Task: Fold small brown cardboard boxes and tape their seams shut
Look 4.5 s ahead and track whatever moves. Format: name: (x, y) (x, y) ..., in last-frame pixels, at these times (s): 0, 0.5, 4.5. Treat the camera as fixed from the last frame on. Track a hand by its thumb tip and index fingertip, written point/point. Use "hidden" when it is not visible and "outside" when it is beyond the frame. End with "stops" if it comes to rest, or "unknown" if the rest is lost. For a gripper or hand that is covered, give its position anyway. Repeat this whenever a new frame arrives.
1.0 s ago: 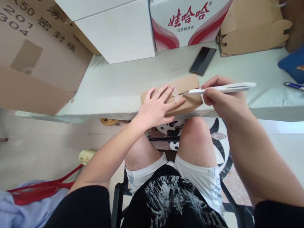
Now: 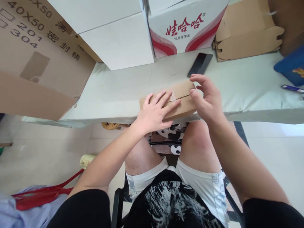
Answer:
small brown cardboard box: (171, 103) (162, 106) (156, 89)
left hand: (171, 121)/(179, 100) (146, 108)/(143, 113) (122, 88)/(130, 93)
right hand: (191, 92)/(187, 82) (183, 93)/(176, 92) (176, 117)/(169, 109)

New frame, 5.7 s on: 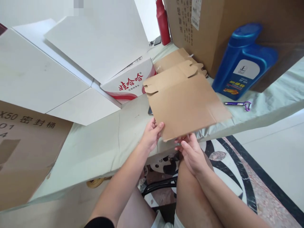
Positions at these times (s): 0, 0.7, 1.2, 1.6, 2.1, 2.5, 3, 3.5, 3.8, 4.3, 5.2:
small brown cardboard box: (183, 101) (198, 40) (178, 67) stops
small brown cardboard box: hidden (55, 134) (55, 134) (55, 134) (55, 134) (55, 134) (63, 144) (112, 139) (120, 143) (119, 142) (119, 147)
left hand: (167, 122)/(164, 117) (169, 70)/(171, 69) (147, 120)/(148, 122) (111, 146)/(115, 150) (78, 158)/(80, 161) (71, 167)/(70, 171) (64, 179)/(63, 184) (60, 172)/(65, 174) (88, 151)/(92, 143) (87, 147)/(90, 133) (82, 141)/(77, 129)
right hand: (181, 140)/(181, 130) (179, 144)/(175, 139) (169, 147)/(169, 144) (162, 154)/(166, 150) (104, 159)/(110, 158) (44, 162)/(35, 160) (49, 165)/(49, 160) (99, 165)/(94, 168) (92, 185)/(90, 179) (102, 150)/(98, 143) (107, 145)/(106, 148)

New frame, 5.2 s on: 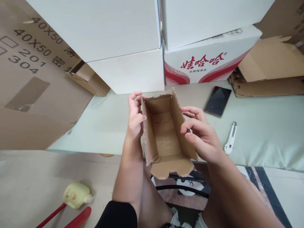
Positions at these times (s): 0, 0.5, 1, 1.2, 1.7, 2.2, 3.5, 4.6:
small brown cardboard box: (165, 133) (165, 142) (162, 138) (162, 138) (163, 137) (163, 137) (163, 135) (168, 124)
left hand: (148, 113)/(140, 95) (149, 112)/(149, 105) (153, 109)/(152, 107) (153, 108)/(152, 107) (155, 108)/(154, 103) (156, 109)/(156, 108) (153, 110)/(155, 108) (154, 108)/(153, 104)
right hand: (183, 133)/(180, 136) (185, 180)/(187, 183) (173, 155)/(161, 133) (169, 159)/(161, 139) (172, 161)/(162, 135) (168, 165)/(161, 134) (164, 170)/(162, 135) (174, 156)/(164, 135)

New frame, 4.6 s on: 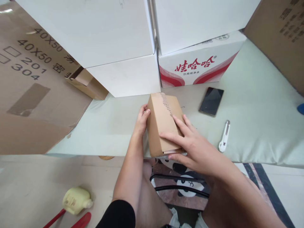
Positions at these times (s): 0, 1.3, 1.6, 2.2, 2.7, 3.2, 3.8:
small brown cardboard box: (165, 125) (167, 128) (169, 127) (173, 126) (187, 128) stops
white utility knife: (224, 136) (224, 136) (215, 126) (218, 129) hidden (218, 120) (210, 118)
left hand: (150, 109)/(150, 105) (145, 118)/(142, 110) (147, 118)/(144, 109) (150, 118)/(147, 110) (167, 120)/(162, 112) stops
right hand: (169, 154)/(160, 135) (211, 126)/(219, 127) (212, 130)/(214, 124) (229, 123)/(224, 110) (205, 114)/(199, 122) (191, 126)/(191, 124) (188, 121)/(192, 130)

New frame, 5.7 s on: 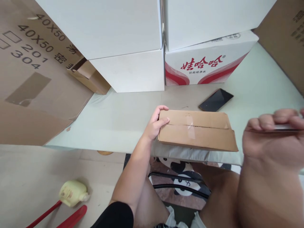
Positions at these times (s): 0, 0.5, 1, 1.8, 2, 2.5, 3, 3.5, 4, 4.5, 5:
white utility knife: (287, 127) (221, 109) (218, 106) stops
right hand: (271, 123)/(292, 115) (218, 115)/(221, 112) (220, 113)/(222, 111) (222, 120)/(221, 134) (220, 119)/(218, 133) (219, 116)/(214, 130) (220, 118)/(213, 129) stops

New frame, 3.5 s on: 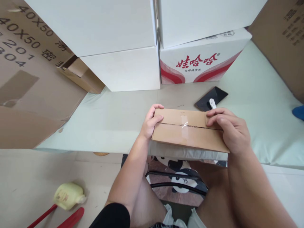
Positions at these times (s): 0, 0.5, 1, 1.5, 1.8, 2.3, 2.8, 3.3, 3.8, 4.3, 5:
small brown cardboard box: (188, 129) (188, 129) (188, 129) (188, 129) (188, 129) (188, 129) (185, 127) (184, 119) (184, 116) (187, 116) (187, 116)
white utility knife: (213, 104) (213, 104) (213, 104) (213, 104) (213, 104) (213, 104) (213, 104) hidden hidden hidden (226, 115)
right hand: (215, 116)/(207, 126) (214, 117)/(207, 127) (215, 116)/(207, 126) (214, 116)/(207, 126) (211, 119)/(204, 128) (206, 123)/(195, 125) (205, 125)/(197, 124) (201, 126)/(196, 116) (201, 120)/(198, 112) (209, 122)/(203, 117) (221, 120)/(220, 112)

